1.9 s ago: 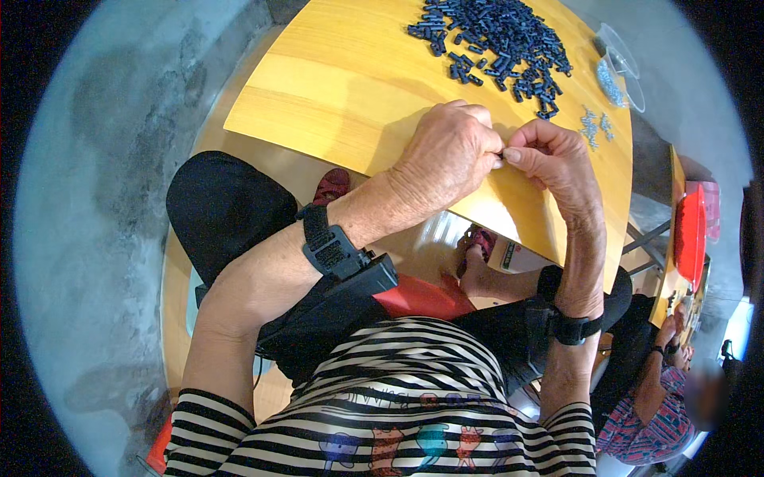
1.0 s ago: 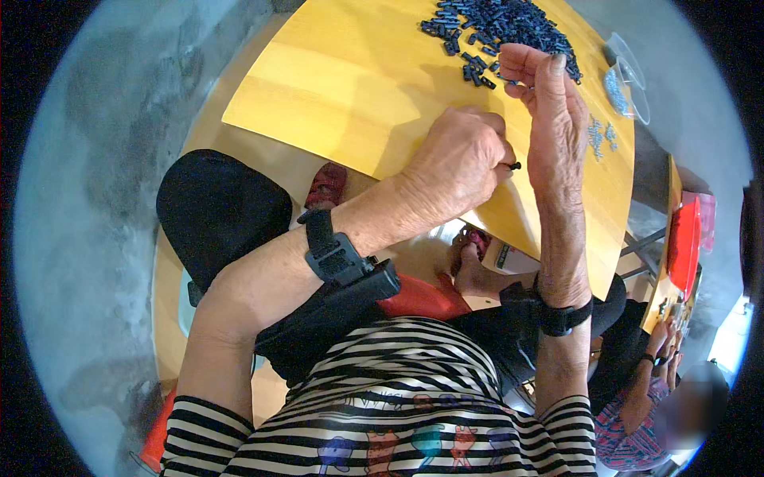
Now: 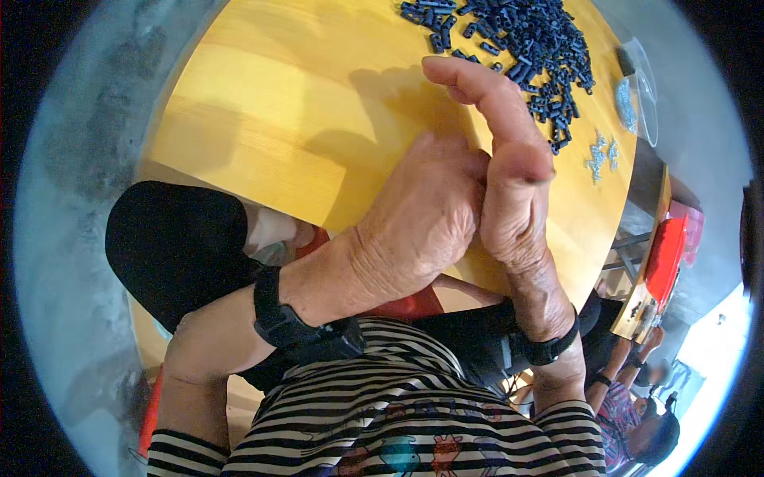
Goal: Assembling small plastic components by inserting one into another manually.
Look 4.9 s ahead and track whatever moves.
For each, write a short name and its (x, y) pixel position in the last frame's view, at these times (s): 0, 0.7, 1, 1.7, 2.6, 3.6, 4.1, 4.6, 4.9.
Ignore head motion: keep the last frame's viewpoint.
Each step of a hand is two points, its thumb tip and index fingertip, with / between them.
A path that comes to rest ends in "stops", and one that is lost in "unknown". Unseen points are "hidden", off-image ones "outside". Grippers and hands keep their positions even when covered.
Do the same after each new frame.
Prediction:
small black plastic connector: hidden hidden (498, 208) (512, 218) hidden (501, 216) (635, 238) hidden hidden
left hand: (499, 208)/(497, 201) (486, 210)/(501, 192) (470, 210)/(485, 197) (492, 212)/(498, 204) (502, 217)/(509, 182) (475, 219)/(479, 210) (504, 241)/(499, 227) (472, 85)/(478, 76) (454, 85)/(460, 73)
right hand: (552, 182)/(441, 74) (491, 200)/(440, 101) (642, 141)/(565, 71) (633, 149)/(561, 103) (505, 173)/(450, 105) (507, 231)/(516, 219) (645, 240)/(646, 231) (631, 237)/(636, 228) (603, 205)/(614, 181)

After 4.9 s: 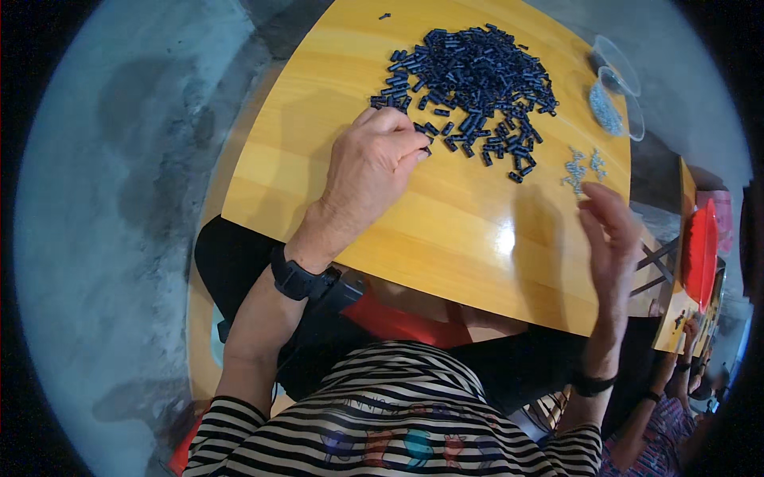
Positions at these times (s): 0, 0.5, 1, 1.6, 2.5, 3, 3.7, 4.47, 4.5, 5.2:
small black plastic sleeve: hidden (479, 170) (460, 197) (459, 197) hidden hidden hidden (466, 196) stops
small black plastic sleeve: hidden hidden hidden hidden hidden hidden (509, 95) (514, 198) stops
left hand: (419, 152)/(421, 142) (421, 159)/(425, 146) (438, 179)/(449, 159) (448, 202)/(449, 194) (447, 196)/(446, 190) (449, 195)/(447, 189) (451, 195)/(451, 190) (460, 201)/(460, 198) (459, 200)/(460, 197) (446, 212)/(451, 208)
right hand: (585, 216)/(588, 190) (491, 208)/(499, 166) (459, 181)/(471, 137) (529, 147)/(529, 123) (508, 122)/(503, 106) (491, 112)/(487, 98) (518, 105)/(520, 97) (554, 219)/(556, 210) (567, 218)/(568, 209) (568, 187)/(571, 186)

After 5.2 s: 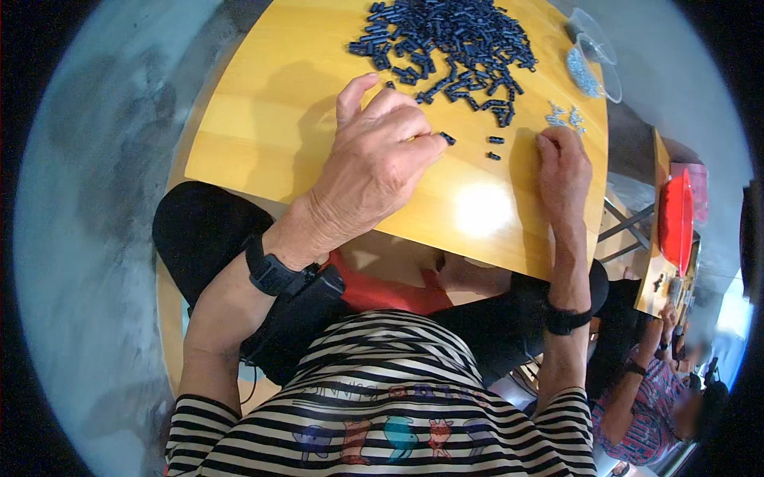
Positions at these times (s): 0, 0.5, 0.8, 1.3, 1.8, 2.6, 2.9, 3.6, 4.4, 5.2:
small black plastic sleeve: (446, 140) (450, 142) (471, 162) (469, 191) (461, 197) (473, 182) (478, 189) (477, 187) (471, 196) (477, 189)
tiny gray insert pin: hidden (511, 196) (515, 201) (506, 203) (488, 199) (494, 191) (493, 186) (488, 185) hidden hidden
left hand: (427, 153)/(432, 149) (440, 143)/(438, 140) (460, 169)/(463, 157) (457, 199)/(459, 183) (450, 206)/(458, 189) (450, 175)/(466, 167) (453, 187)/(467, 176) (449, 190)/(463, 179) (458, 204)/(464, 194) (457, 196)/(464, 188)
right hand: (546, 137)/(549, 137) (510, 197)/(502, 193) (525, 200)/(510, 193) (516, 206)/(505, 193) (504, 201)/(488, 193) (506, 192)/(494, 180) (507, 189)/(497, 174) (495, 187)/(491, 176) (480, 192)/(480, 187) (475, 194)/(483, 179)

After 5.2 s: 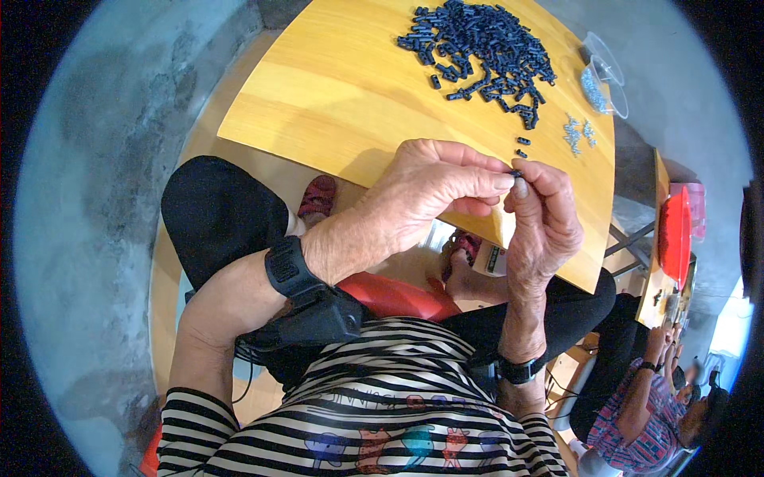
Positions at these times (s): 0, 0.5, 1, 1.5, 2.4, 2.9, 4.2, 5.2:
small black plastic sleeve: (514, 175) (516, 180) (513, 174) (516, 186) (516, 185) (517, 184) (512, 185) (502, 160)
left hand: (500, 177)/(502, 174) (501, 169)/(506, 178) (501, 166)/(504, 170) (507, 184)/(510, 185) (508, 183)/(510, 183) (508, 180)/(510, 179) (506, 182)/(508, 184) (492, 160)/(497, 156)
right hand: (510, 182)/(519, 167) (512, 184)/(523, 169) (516, 187)/(517, 166) (529, 188)/(515, 170) (528, 191)/(518, 168) (527, 187)/(517, 166) (523, 191)/(515, 169) (538, 194)/(537, 181)

